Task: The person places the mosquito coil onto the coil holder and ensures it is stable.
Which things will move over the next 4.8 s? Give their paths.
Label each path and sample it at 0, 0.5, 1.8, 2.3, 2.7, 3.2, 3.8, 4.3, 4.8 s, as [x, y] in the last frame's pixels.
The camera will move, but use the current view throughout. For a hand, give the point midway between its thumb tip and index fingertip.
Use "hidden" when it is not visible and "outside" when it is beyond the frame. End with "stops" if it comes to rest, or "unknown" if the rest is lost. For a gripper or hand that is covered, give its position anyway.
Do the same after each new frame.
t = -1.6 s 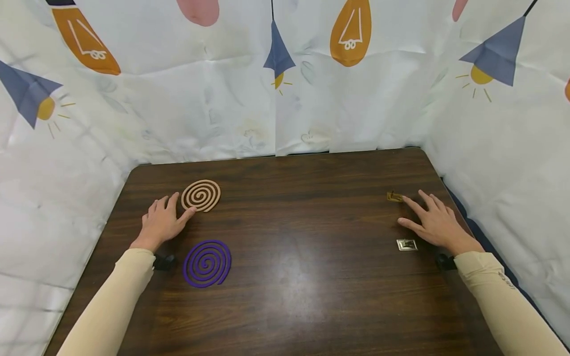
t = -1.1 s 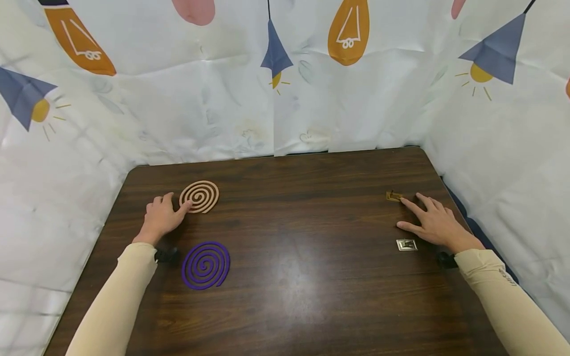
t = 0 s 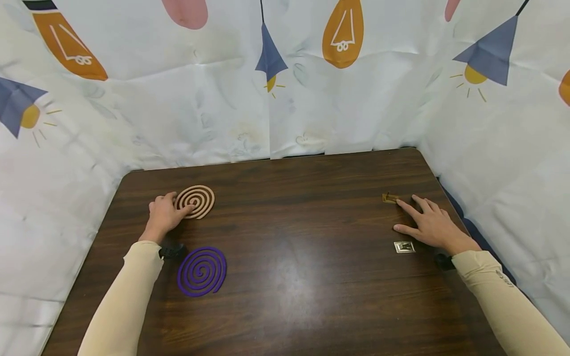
tan spiral mosquito coil: [195, 203] [194, 204] [194, 203] [197, 201] [199, 201] [201, 199] [209, 199] [217, 198] [228, 196]
left hand: [172, 200] [171, 201] [173, 197] [174, 195] [179, 198] [184, 198] [192, 195] [201, 196] [210, 194]

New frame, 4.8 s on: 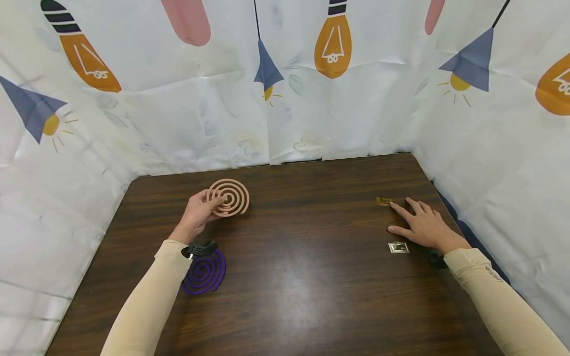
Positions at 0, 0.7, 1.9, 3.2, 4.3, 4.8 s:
tan spiral mosquito coil: [228, 198] [243, 197] [273, 198] [303, 197] [321, 197] [327, 198]
left hand: [212, 196] [228, 195] [260, 195] [291, 195] [309, 195] [316, 196]

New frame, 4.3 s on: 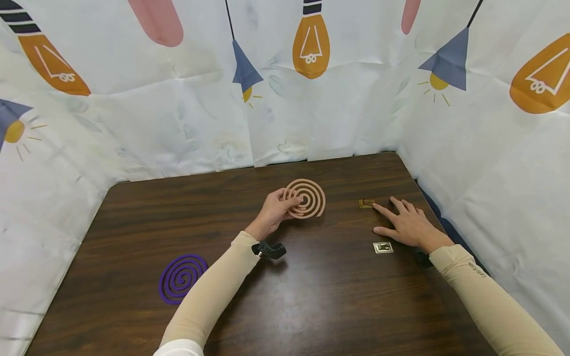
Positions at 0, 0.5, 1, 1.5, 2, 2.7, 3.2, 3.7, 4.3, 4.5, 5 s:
tan spiral mosquito coil: [305, 199] [311, 200] [317, 199] [325, 198] [331, 197] [341, 196] [345, 198] [350, 199] [355, 201] [357, 200] [361, 200]
left hand: [292, 197] [299, 198] [306, 196] [314, 195] [320, 194] [330, 193] [333, 194] [339, 196] [344, 197] [346, 197] [351, 197]

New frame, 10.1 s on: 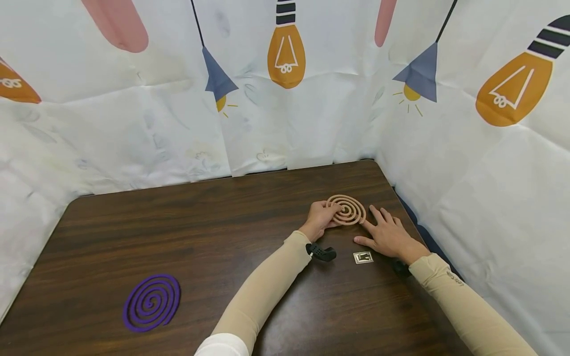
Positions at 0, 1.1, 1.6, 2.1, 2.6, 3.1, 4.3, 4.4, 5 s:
left hand: [334, 206] [330, 207] [324, 207] [315, 206] [307, 207] [300, 210] [278, 214] [275, 214] [253, 215]

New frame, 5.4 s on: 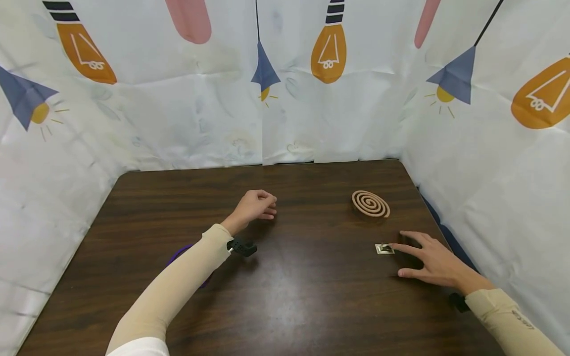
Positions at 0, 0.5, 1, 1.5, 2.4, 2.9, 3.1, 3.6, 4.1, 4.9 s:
left hand: [267, 200] [238, 201] [205, 208] [182, 219] [172, 239] [175, 245] [177, 248] [177, 252] stops

